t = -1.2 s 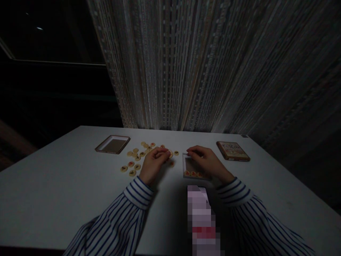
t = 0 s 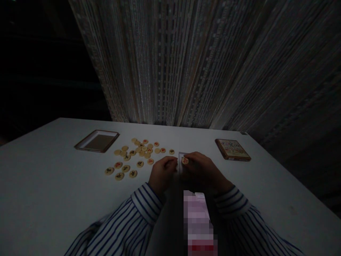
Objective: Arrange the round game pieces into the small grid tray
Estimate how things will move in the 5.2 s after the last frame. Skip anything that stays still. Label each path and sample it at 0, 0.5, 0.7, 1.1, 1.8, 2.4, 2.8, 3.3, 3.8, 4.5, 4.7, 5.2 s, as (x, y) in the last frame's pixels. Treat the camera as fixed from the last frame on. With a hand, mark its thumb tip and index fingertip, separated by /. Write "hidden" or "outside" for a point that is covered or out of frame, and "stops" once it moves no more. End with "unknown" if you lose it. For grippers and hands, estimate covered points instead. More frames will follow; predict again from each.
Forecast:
round wooden game piece with red character: (185, 161) (185, 164) (184, 166) (183, 167) stops
left hand: (178, 161)/(179, 161) (178, 170)/(181, 167) (178, 170)/(182, 167) (178, 171)/(182, 167) (178, 173)/(181, 167) (178, 173)/(180, 167) (178, 173)/(180, 166) (177, 172)/(180, 165) (178, 172)/(179, 166) (179, 173)/(181, 166) (179, 174)/(181, 166) (179, 171)/(181, 170)
right hand: (185, 164)/(182, 158) (185, 165)/(183, 165) (184, 167)/(183, 168) (185, 168)/(184, 169) (185, 169)/(183, 172) (185, 170)/(182, 172) (185, 169)/(183, 172) (188, 165)/(184, 166) (205, 158)/(202, 156) stops

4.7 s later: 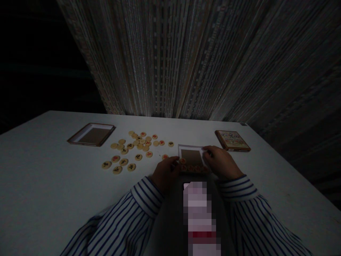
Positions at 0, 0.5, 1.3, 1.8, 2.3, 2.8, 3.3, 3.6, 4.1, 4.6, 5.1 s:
right hand: (206, 153)/(203, 149) (207, 150)/(203, 150) (199, 169)/(196, 166) (199, 169)/(195, 166) (198, 169)/(197, 166) (199, 169)/(197, 167) (202, 165)/(197, 163) (200, 168)/(197, 166) (201, 168)/(198, 166) (207, 166)/(203, 167) (200, 166)/(195, 164)

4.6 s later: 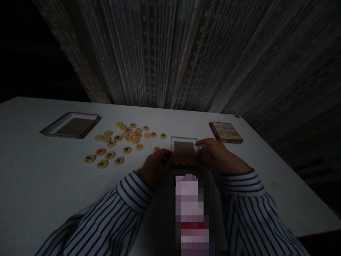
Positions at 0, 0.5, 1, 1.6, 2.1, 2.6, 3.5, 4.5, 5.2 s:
left hand: (171, 159)/(173, 156) (171, 159)/(173, 156) (172, 159)/(173, 156) (171, 157)/(172, 155) (170, 156)/(171, 155) (169, 157)/(172, 156) (170, 158)/(170, 159) (167, 153)/(167, 155) (158, 141)/(160, 145)
right hand: (200, 158)/(197, 159) (194, 158)/(188, 156) (186, 160)/(182, 156) (194, 148)/(188, 148) (199, 143)/(197, 140) (199, 146)/(196, 143) (200, 145)/(197, 141) (199, 140)/(197, 143) (197, 141)/(193, 142)

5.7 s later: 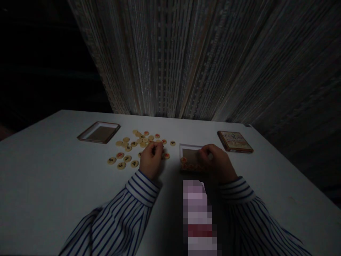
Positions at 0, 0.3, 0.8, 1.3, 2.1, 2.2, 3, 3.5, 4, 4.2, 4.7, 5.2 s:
left hand: (162, 143)/(162, 151) (165, 148)/(164, 149) (166, 149)/(164, 149) (170, 153)/(168, 153) (179, 161)/(173, 170) (180, 164)/(174, 171) (182, 169)/(180, 171) (181, 168)/(180, 170) (178, 166)/(178, 168) (179, 168)/(178, 170) (172, 148)/(171, 153) (149, 144)/(149, 142)
right hand: (201, 151)/(201, 154) (201, 152)/(201, 154) (201, 152)/(201, 155) (203, 152)/(198, 150) (199, 153)/(198, 153) (198, 153)/(199, 156) (195, 156)/(198, 162) (199, 154)/(193, 154) (197, 153)/(194, 154) (197, 153)/(195, 155) (198, 153)/(197, 157) (199, 149)/(198, 148)

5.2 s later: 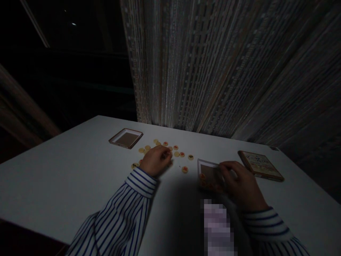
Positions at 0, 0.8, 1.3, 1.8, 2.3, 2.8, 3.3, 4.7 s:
round wooden game piece with red character: hidden hidden (172, 162) (176, 160) (181, 162) (189, 169) (193, 167) (212, 172)
left hand: (170, 156)/(170, 154) (171, 168)/(172, 162) (173, 165)/(173, 161) (178, 161)/(178, 156) (182, 163)/(183, 159) (191, 172)/(192, 171) (196, 169)/(193, 167) (204, 171)/(203, 173)
right hand: (221, 169)/(220, 167) (188, 161)/(185, 159) (188, 163)/(185, 161) (188, 164)/(185, 161) (199, 167)/(195, 165) (211, 176)/(209, 171) (212, 175)/(209, 177) (212, 176)/(209, 171)

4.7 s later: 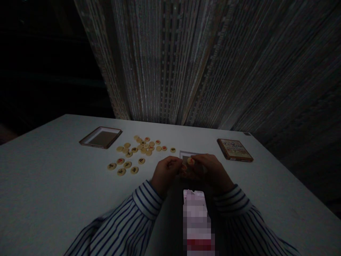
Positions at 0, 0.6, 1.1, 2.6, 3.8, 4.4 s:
round wooden game piece with red character: (191, 161) (191, 167) (190, 167) stops
left hand: (183, 161)/(183, 164) (179, 170)/(181, 167) stops
right hand: (191, 165)/(189, 161) (192, 168)/(191, 169) (191, 168)/(191, 170) (196, 168)/(191, 166) (193, 171)/(190, 171) (193, 171)/(190, 171)

